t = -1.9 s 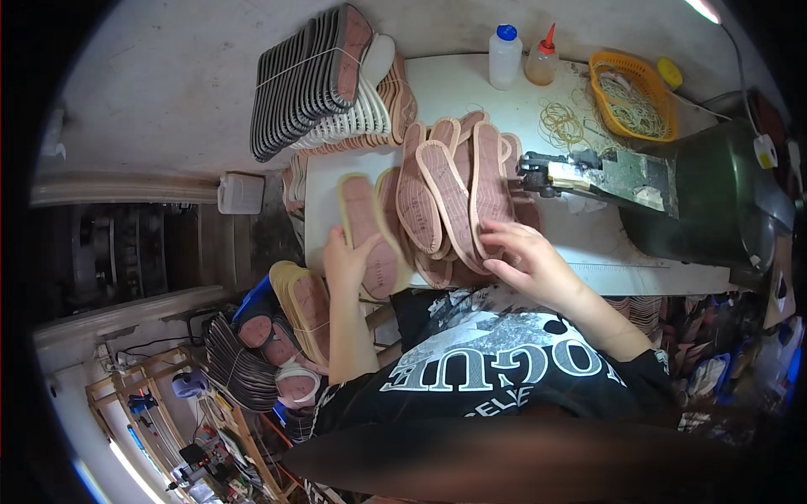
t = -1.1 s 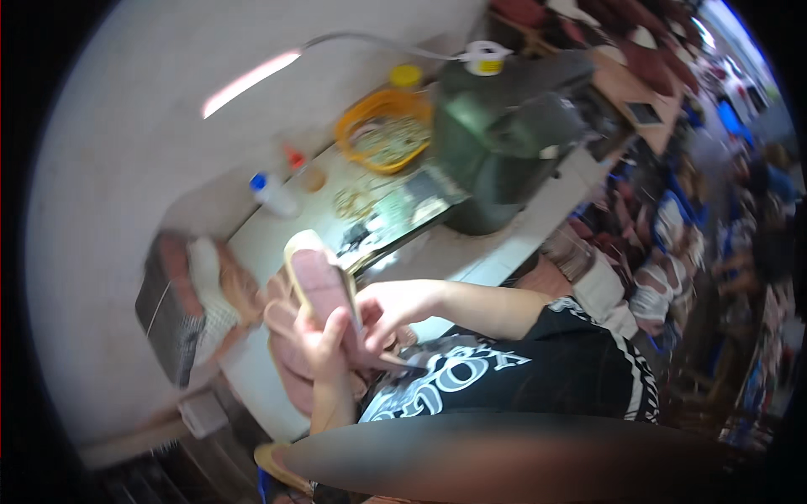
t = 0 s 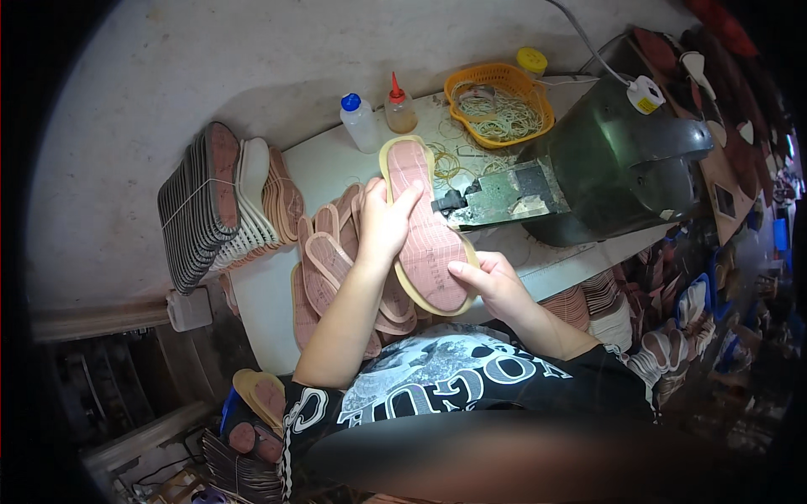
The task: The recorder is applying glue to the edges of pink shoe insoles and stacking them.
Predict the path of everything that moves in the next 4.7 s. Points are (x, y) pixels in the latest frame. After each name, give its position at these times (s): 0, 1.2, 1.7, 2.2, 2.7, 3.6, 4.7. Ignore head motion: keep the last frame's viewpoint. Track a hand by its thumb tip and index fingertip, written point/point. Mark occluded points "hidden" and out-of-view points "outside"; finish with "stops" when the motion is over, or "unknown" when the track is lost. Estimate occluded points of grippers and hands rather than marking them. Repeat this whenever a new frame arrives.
pink insole with beige edge trim: (424, 229) (390, 228) (385, 241) (400, 283) (438, 275) (417, 225) (372, 262)
left hand: (416, 186)/(411, 186) (418, 219)/(407, 201) (408, 219)/(385, 209) (414, 221)/(401, 239) (424, 245)/(408, 258) (396, 169)/(381, 193) (408, 236)/(386, 237)
right hand: (453, 268)/(439, 267) (434, 239)/(412, 246) (436, 223)/(415, 231) (435, 222)/(420, 228) (441, 257)/(433, 257) (436, 274)/(420, 282) (434, 226)/(416, 241)

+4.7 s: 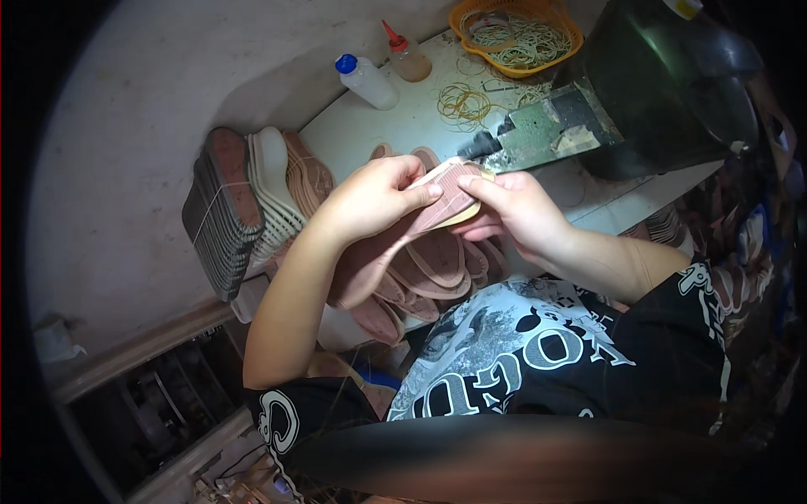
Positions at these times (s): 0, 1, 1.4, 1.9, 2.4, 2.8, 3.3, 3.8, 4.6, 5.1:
pink insole with beige edge trim: (406, 229) (472, 249) (487, 211) (401, 239) (420, 268) (430, 278) (442, 252) (415, 266) (419, 259) (425, 251)
left hand: (441, 193)/(418, 197) (456, 174)/(460, 197) (454, 160)/(437, 199) (347, 181)/(397, 160) (373, 247)/(414, 205) (365, 245)/(416, 209) (406, 241)/(440, 207) (362, 244)/(398, 207) (378, 214)/(398, 195) (482, 274)/(406, 202)
right hand: (467, 178)/(452, 198) (470, 172)/(460, 188) (515, 240)/(506, 239) (444, 281)/(442, 279) (459, 269)/(468, 261) (467, 276)/(467, 268) (487, 260)/(501, 254) (455, 265)/(467, 255) (463, 261)/(460, 263) (446, 264)/(436, 254)

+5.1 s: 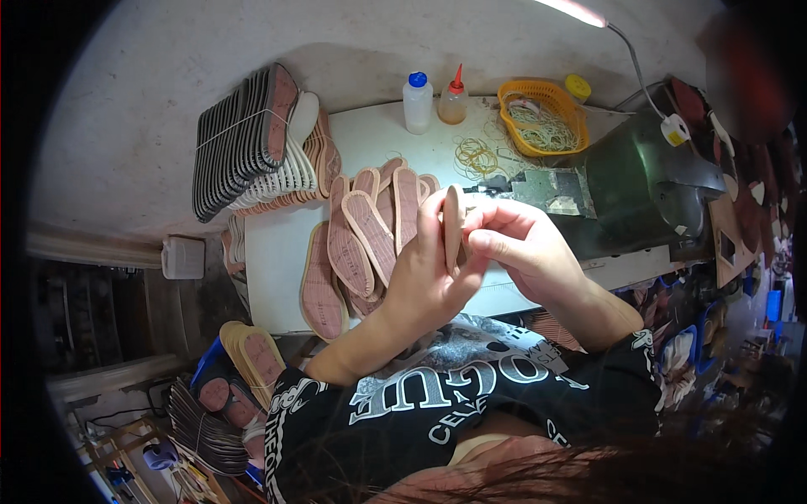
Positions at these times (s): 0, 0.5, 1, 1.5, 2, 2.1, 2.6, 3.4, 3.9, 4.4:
pink insole with beige edge trim: (454, 229) (474, 226) (472, 223) (446, 240) (470, 216) (464, 210) (441, 253) (444, 174) (430, 159) (389, 193)
left hand: (489, 262)/(446, 192) (500, 264)/(456, 190) (493, 254)/(455, 195) (429, 175)/(449, 178) (465, 156)/(447, 153) (459, 147)/(442, 143) (439, 265)/(437, 240) (443, 148)/(443, 149) (421, 130)/(429, 150) (357, 201)/(389, 175)
right hand: (475, 239)/(466, 232) (492, 240)/(488, 241) (494, 233)/(495, 222) (468, 290)/(456, 270) (491, 252)/(477, 254) (481, 238)/(469, 243) (493, 239)/(479, 219) (479, 229)/(455, 247) (481, 204)/(454, 225) (479, 245)/(477, 226)

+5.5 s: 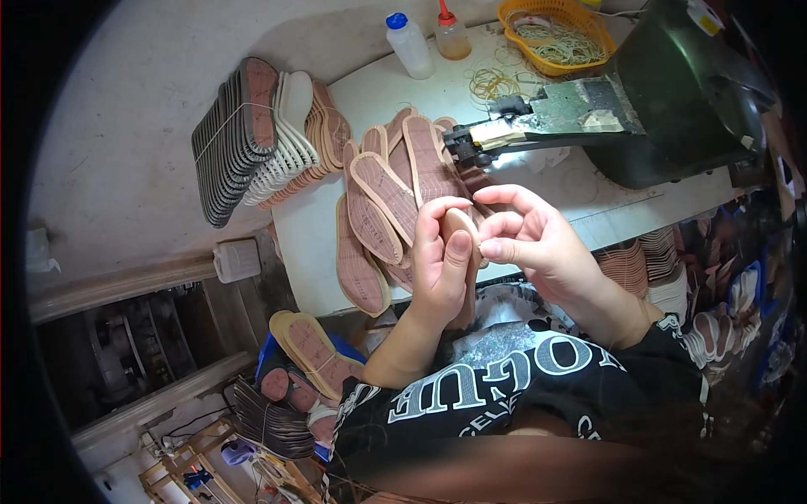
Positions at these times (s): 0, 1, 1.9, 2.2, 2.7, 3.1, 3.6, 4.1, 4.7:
pink insole with beige edge trim: (464, 262) (455, 282) (357, 287) (349, 301) (358, 293) (413, 312) (421, 316) (416, 315) (421, 298)
white squeeze bottle with blue cap: (409, 45) (409, 45) (409, 45) (433, 34) (354, 70) (379, 279) (383, 275) (374, 276) (367, 246)
left hand: (462, 233)/(460, 204) (440, 237)/(449, 230) (294, 255)/(316, 245) (296, 275)/(313, 265) (304, 258)/(317, 249) (343, 269)/(368, 248) (349, 271)/(372, 251) (346, 272)/(367, 251) (355, 260)/(374, 238)
right hand: (491, 247)/(481, 198) (484, 258)/(462, 231) (429, 56)/(460, 29) (425, 49)/(448, 27) (364, 67)/(353, 32) (410, 302)/(373, 249) (413, 300)/(384, 247) (402, 303)/(379, 252) (392, 281)/(367, 223)

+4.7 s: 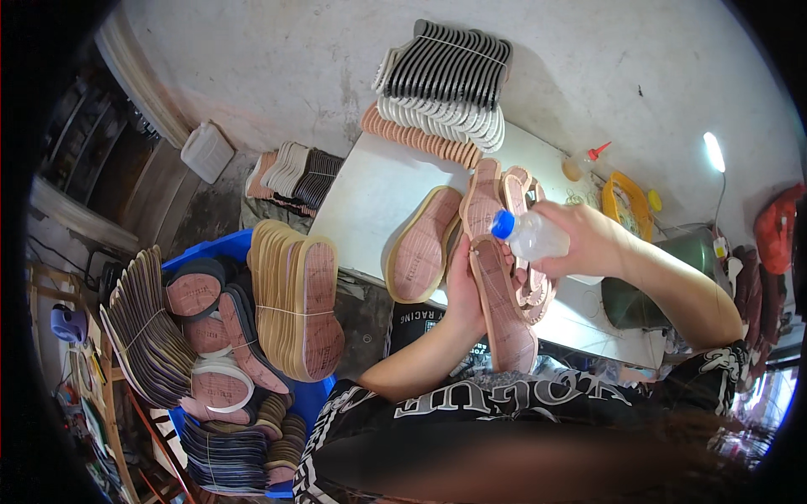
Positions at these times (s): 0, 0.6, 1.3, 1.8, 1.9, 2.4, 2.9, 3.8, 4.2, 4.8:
pink insole with beige edge trim: (501, 306) (491, 289) (492, 264) (561, 275) (602, 272) (651, 285) (609, 276) (575, 270) (579, 272) (580, 257)
white squeeze bottle with blue cap: (532, 234) (575, 149) (556, 143) stops
left hand: (461, 239)/(499, 235) (441, 227)/(472, 219) (434, 202)/(466, 193) (476, 220)/(509, 204) (500, 229)/(534, 216) (552, 226)/(582, 220) (554, 224)/(568, 206) (554, 225)/(551, 199) (576, 243)/(561, 207) (582, 263)/(582, 242)
right hand: (543, 270)/(536, 221) (572, 155)/(581, 138) (559, 145)/(571, 156) (611, 294)/(600, 281) (650, 277)/(640, 263) (689, 302)/(687, 273) (635, 322)/(646, 302) (590, 325)/(598, 305) (591, 325)/(598, 304) (586, 305)/(585, 291)

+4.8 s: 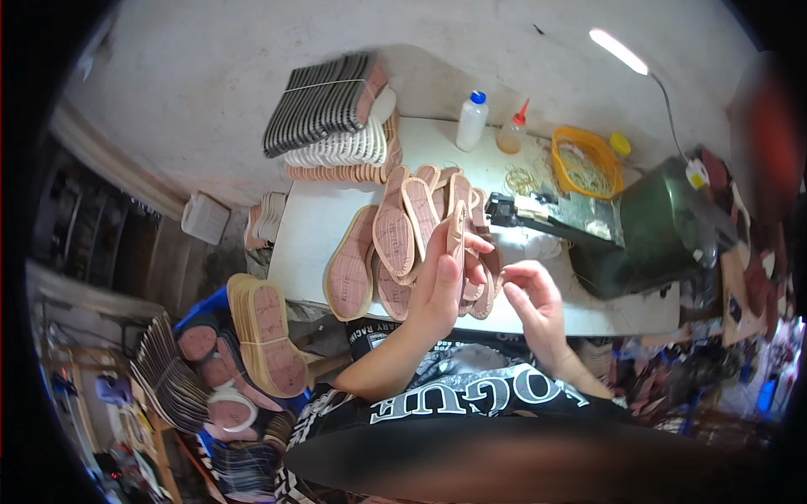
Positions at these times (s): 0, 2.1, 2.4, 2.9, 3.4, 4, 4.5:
pink insole with beige edge trim: (458, 246) (503, 269) (506, 267) (500, 255) (504, 258) (498, 264) (506, 261)
left hand: (442, 256)/(473, 226) (500, 290)/(500, 237) (505, 290)/(505, 242) (497, 281)/(486, 229) (504, 281)/(493, 226) (492, 290)/(489, 232) (506, 281)/(505, 239)
right hand: (505, 291)/(505, 276) (512, 284)/(510, 282) (507, 276)/(517, 276) (501, 282)/(501, 274) (512, 275)/(506, 273) (504, 283)/(506, 283) (504, 275)/(522, 244)

